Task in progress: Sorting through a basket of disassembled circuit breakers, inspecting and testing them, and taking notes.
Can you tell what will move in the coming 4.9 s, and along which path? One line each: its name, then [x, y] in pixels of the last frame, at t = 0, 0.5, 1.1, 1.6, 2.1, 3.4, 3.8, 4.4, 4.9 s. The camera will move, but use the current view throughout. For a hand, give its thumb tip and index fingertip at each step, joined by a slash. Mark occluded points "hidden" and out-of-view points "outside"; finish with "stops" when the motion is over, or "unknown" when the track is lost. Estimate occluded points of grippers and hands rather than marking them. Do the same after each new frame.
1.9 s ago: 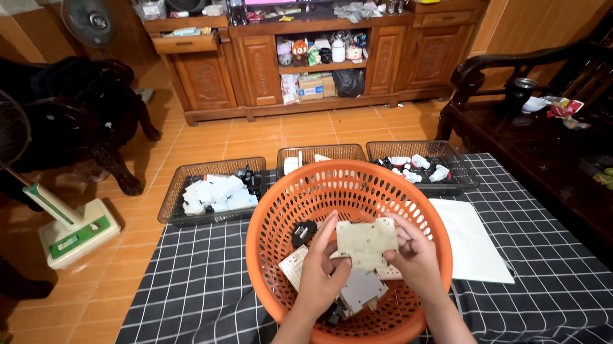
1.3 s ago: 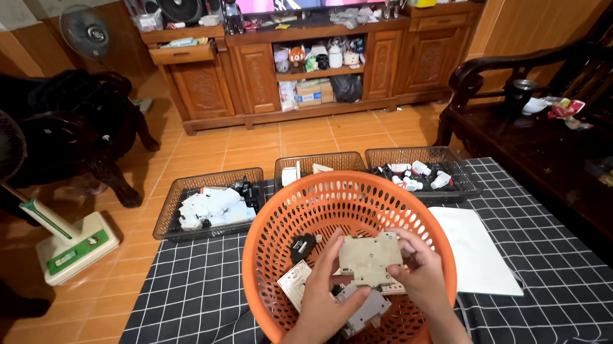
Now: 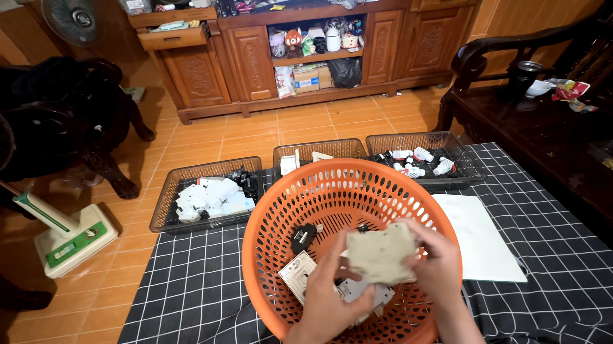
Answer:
beige circuit breaker: [380, 253] [396, 252] [396, 262] [390, 260] stops
left hand: [370, 284]/[345, 227] [383, 286]/[369, 247] [392, 295]/[376, 248] [389, 292]/[373, 246] [393, 300]/[373, 255] [392, 296]/[380, 254] [391, 294]/[383, 253] [390, 296]/[376, 262] [394, 296]/[383, 256]
right hand: [410, 267]/[392, 225] [421, 226]/[395, 217] [429, 252]/[391, 231] [418, 252]/[387, 228] [424, 253]/[385, 233] [424, 249]/[390, 234] [422, 248]/[390, 233] [421, 249]/[385, 233] [420, 256]/[390, 233]

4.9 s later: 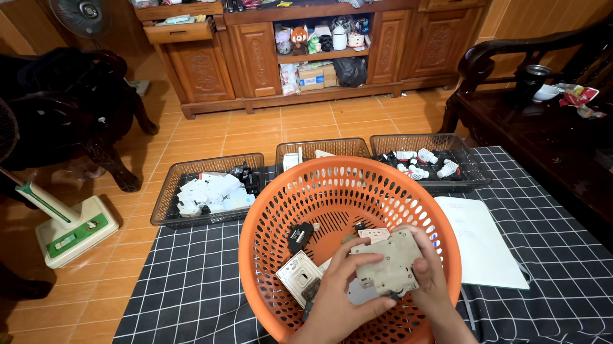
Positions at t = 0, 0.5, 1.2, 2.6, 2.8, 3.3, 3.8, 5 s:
beige circuit breaker: [387, 262] [382, 257] [383, 254] [376, 253] [376, 253] [380, 251] [386, 253] [382, 250]
left hand: [392, 297]/[381, 257] [384, 288]/[372, 253] [384, 280]/[370, 242] [383, 278]/[361, 241] [383, 279]/[361, 242] [386, 279]/[365, 235] [368, 277]/[363, 242] [369, 266]/[365, 243]
right hand: [419, 258]/[389, 234] [396, 292]/[387, 216] [396, 275]/[389, 222] [387, 267]/[382, 221] [387, 267]/[383, 219] [393, 268]/[386, 220] [408, 273]/[401, 211] [384, 271]/[394, 225]

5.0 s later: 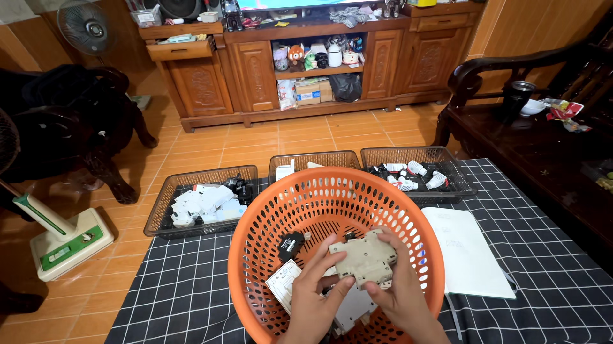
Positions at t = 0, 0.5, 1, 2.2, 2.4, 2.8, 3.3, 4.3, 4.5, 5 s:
beige circuit breaker: [363, 259] [362, 257] [361, 258] [353, 258] [351, 257] [349, 260] [345, 261] [346, 266] [346, 265] [353, 262]
left hand: [350, 274]/[346, 252] [346, 272]/[347, 249] [344, 273]/[347, 251] [336, 266]/[340, 246] [329, 264]/[337, 250] [358, 285]/[335, 239] [349, 271]/[341, 249] [354, 281]/[344, 253] [353, 284]/[345, 251] [352, 278]/[344, 243]
right hand: [365, 279]/[377, 235] [365, 283]/[382, 236] [365, 282]/[378, 241] [356, 276]/[373, 231] [342, 288]/[359, 235] [358, 280]/[360, 241] [341, 282]/[358, 245] [347, 293]/[358, 251] [347, 293]/[360, 250] [345, 284]/[363, 245]

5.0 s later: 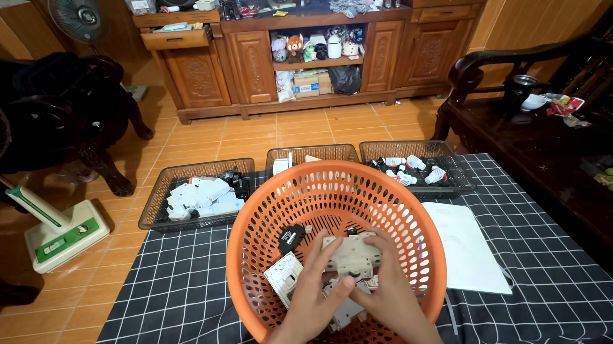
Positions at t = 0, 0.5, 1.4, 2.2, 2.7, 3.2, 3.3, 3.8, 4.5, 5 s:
beige circuit breaker: [351, 255] [356, 255] [362, 254] [359, 253] [361, 253] [361, 255] [364, 256] [368, 266] [360, 260] [352, 257]
left hand: [351, 272]/[342, 237] [348, 270]/[347, 238] [337, 263]/[345, 241] [333, 262]/[344, 244] [335, 263]/[348, 248] [336, 262]/[345, 248] [342, 265]/[349, 251] [363, 286]/[351, 245] [352, 281]/[339, 233] [315, 249]/[344, 243]
right hand: [343, 277]/[361, 239] [346, 276]/[365, 240] [357, 280]/[369, 235] [353, 278]/[370, 232] [355, 277]/[365, 254] [354, 278]/[364, 246] [355, 278]/[367, 243] [367, 284]/[382, 233] [379, 275]/[386, 225] [363, 261]/[366, 234]

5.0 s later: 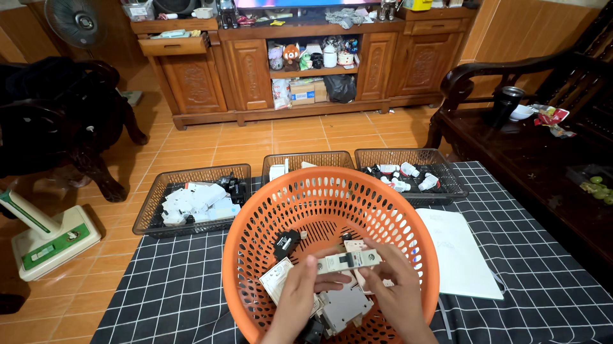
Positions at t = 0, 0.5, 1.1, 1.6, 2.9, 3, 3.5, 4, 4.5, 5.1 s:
beige circuit breaker: [349, 261] [351, 258] [346, 257] [349, 256] [353, 255] [355, 255] [363, 264] [364, 263] [361, 261] [358, 256]
left hand: [312, 253]/[340, 247] [333, 264]/[322, 232] [331, 273]/[322, 238] [344, 274]/[321, 232] [339, 278]/[321, 231] [340, 278]/[323, 231] [346, 291]/[332, 240] [347, 287]/[336, 247] [334, 274]/[338, 252] [334, 274]/[327, 236]
right hand: [359, 265]/[363, 238] [372, 270]/[387, 227] [350, 273]/[361, 233] [351, 277]/[361, 233] [358, 275]/[375, 231] [363, 277]/[380, 232] [385, 289]/[393, 239] [384, 284]/[389, 237] [383, 274]/[390, 238] [371, 280]/[381, 236]

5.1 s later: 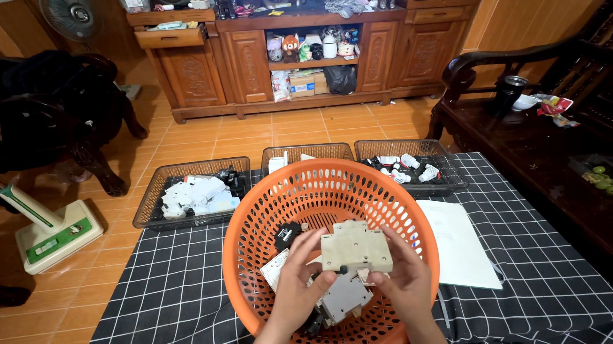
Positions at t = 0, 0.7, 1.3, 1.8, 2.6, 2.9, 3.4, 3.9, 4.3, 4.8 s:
beige circuit breaker: [355, 247] [357, 248] [361, 257] [364, 263] [366, 258] [356, 264] [359, 261] [360, 263] [356, 255] [354, 252]
left hand: [331, 265]/[325, 227] [332, 260]/[329, 237] [340, 271]/[327, 229] [351, 286]/[331, 240] [348, 273]/[336, 237] [341, 271]/[325, 251] [353, 279]/[325, 258] [352, 278]/[338, 246] [348, 272]/[338, 247] [350, 272]/[338, 253]
right hand: [369, 270]/[380, 227] [382, 246]/[370, 240] [393, 256]/[383, 264] [393, 247]/[385, 259] [397, 252]/[384, 225] [379, 281]/[369, 230] [359, 286]/[368, 224] [374, 284]/[372, 227] [362, 279]/[398, 219] [367, 264]/[376, 236]

